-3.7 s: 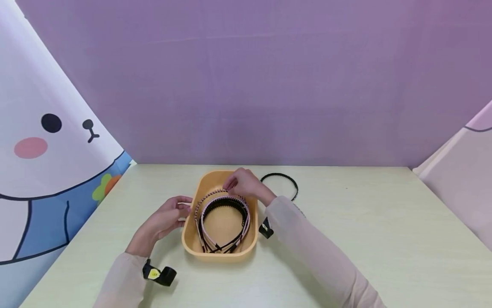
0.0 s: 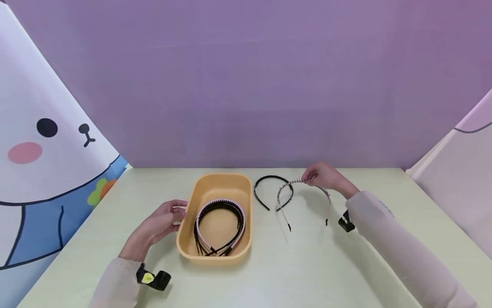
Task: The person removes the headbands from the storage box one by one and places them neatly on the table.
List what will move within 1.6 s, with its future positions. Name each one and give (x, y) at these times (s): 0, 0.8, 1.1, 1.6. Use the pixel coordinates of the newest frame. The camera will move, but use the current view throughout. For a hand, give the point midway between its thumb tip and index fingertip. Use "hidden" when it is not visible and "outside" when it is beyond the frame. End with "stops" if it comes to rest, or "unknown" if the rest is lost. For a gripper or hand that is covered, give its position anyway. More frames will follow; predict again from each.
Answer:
thin toothed metal headband: (303, 181) (313, 178) (315, 177) (317, 177)
right hand: (304, 183) (313, 179) (317, 178) (319, 179)

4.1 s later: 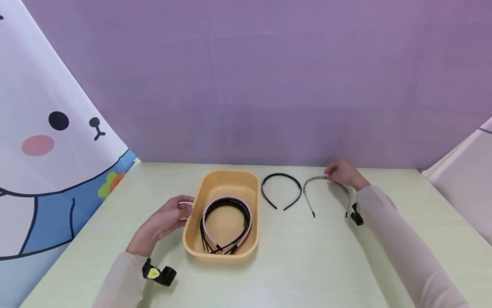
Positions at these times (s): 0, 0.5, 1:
right hand: (328, 176) (321, 175) (308, 179)

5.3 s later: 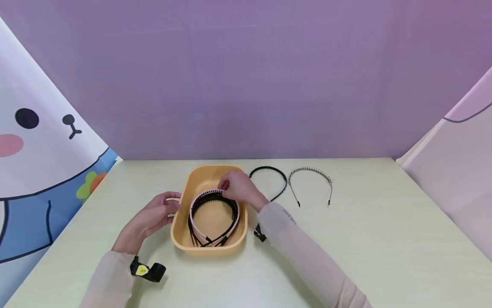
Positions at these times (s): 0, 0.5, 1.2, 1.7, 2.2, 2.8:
pink headband with black tips: (214, 191) (212, 190) (211, 187) (216, 181) (225, 178) (236, 176)
right hand: (219, 192) (218, 192) (216, 189) (222, 184) (231, 180) (242, 179)

